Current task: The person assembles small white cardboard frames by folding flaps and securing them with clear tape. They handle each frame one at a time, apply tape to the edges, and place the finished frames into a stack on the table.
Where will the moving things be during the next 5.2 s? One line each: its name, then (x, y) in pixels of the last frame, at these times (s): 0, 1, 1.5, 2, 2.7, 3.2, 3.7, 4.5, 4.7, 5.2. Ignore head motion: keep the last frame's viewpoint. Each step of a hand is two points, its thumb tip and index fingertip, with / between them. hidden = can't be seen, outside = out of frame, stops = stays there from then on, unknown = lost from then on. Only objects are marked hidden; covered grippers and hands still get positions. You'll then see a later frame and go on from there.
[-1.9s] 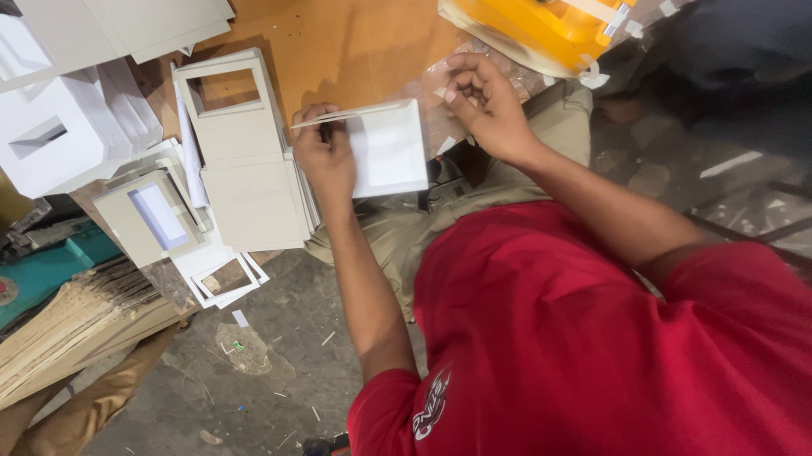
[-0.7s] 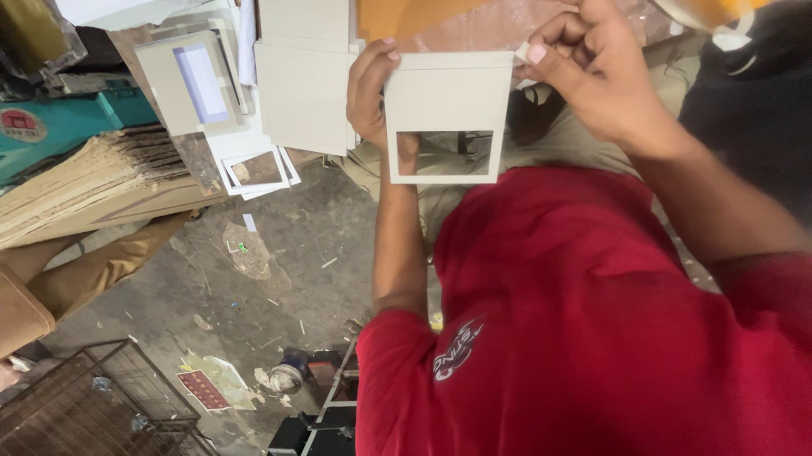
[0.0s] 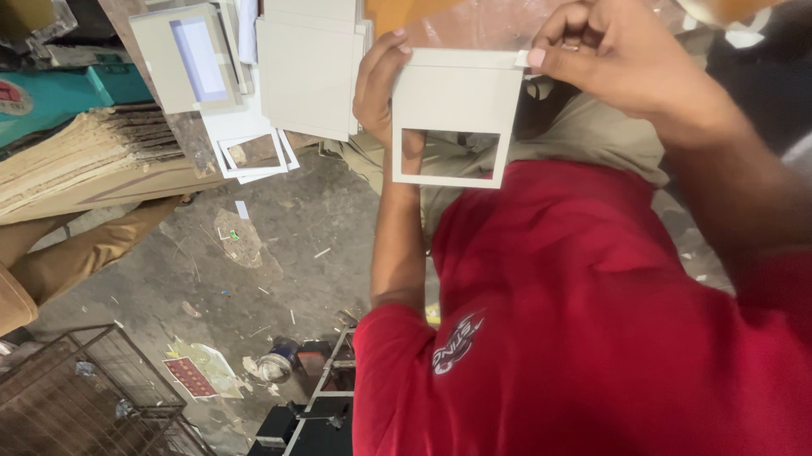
small cardboard box with window lid: (454, 111) (457, 114) (457, 115) (458, 115) (459, 116) (462, 118) (461, 106) (467, 51) stops
small piece of tape: (521, 58) (518, 61) (517, 61) (518, 60) (517, 58) (520, 58) (518, 38) hidden hidden hidden
left hand: (415, 99)/(408, 49) (415, 112)/(411, 52) (412, 130)/(411, 53) (412, 145)/(410, 55) (416, 113)/(409, 57) (421, 108)/(411, 61) (416, 71)/(398, 51) (419, 43)/(419, 23) stops
right hand: (538, 57)/(537, 57) (528, 58)/(533, 60) (527, 59)/(531, 58) (526, 57)/(529, 58) (527, 58)/(533, 55) (523, 57)/(535, 52) outside outside outside outside

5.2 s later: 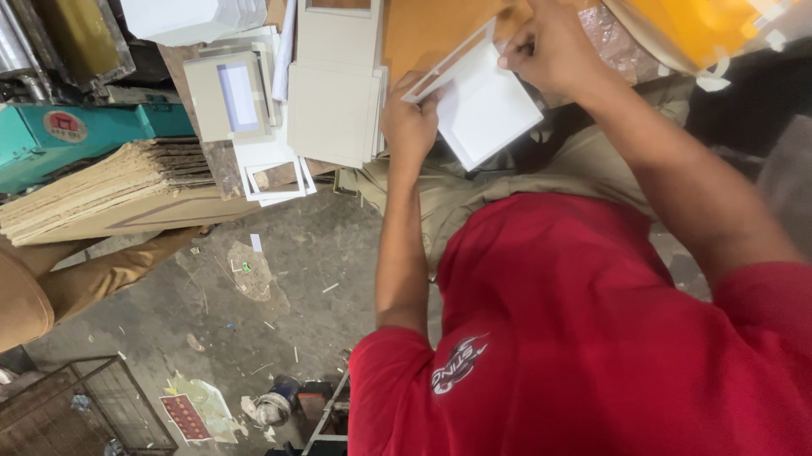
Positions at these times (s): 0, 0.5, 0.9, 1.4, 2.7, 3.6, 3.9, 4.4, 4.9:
right hand: (505, 58)/(512, 10) (504, 63)/(508, 55) (502, 65)/(504, 43) (504, 65)/(503, 53) (507, 55)/(515, 50) (527, 25)/(522, 33) (523, 31)/(519, 38) (521, 41)/(521, 43) (519, 43)/(522, 45)

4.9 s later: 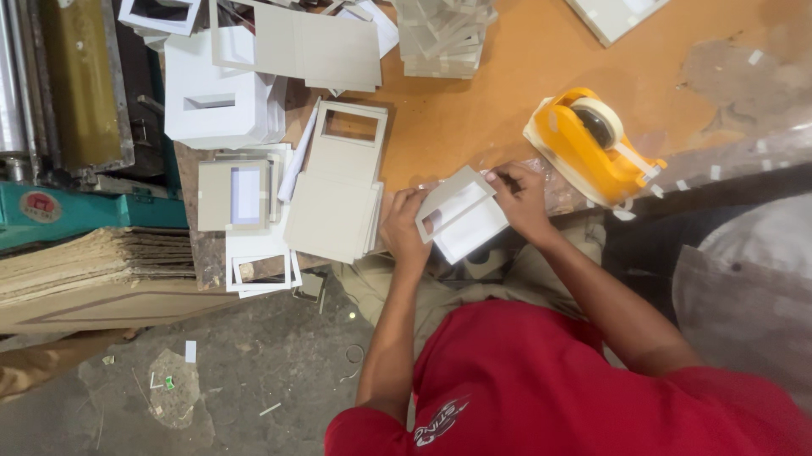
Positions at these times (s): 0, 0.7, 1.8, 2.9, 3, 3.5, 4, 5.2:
small cardboard box with window lid: (462, 215) (462, 216) (462, 214) (461, 214) (462, 215) (461, 214) (462, 215) (451, 203)
left hand: (427, 213)/(425, 190) (433, 211)/(426, 192) (427, 210)/(421, 190) (428, 209)/(420, 191) (428, 209)/(420, 191) (427, 209)/(420, 190) (429, 211)/(421, 191) (407, 206)/(409, 186)

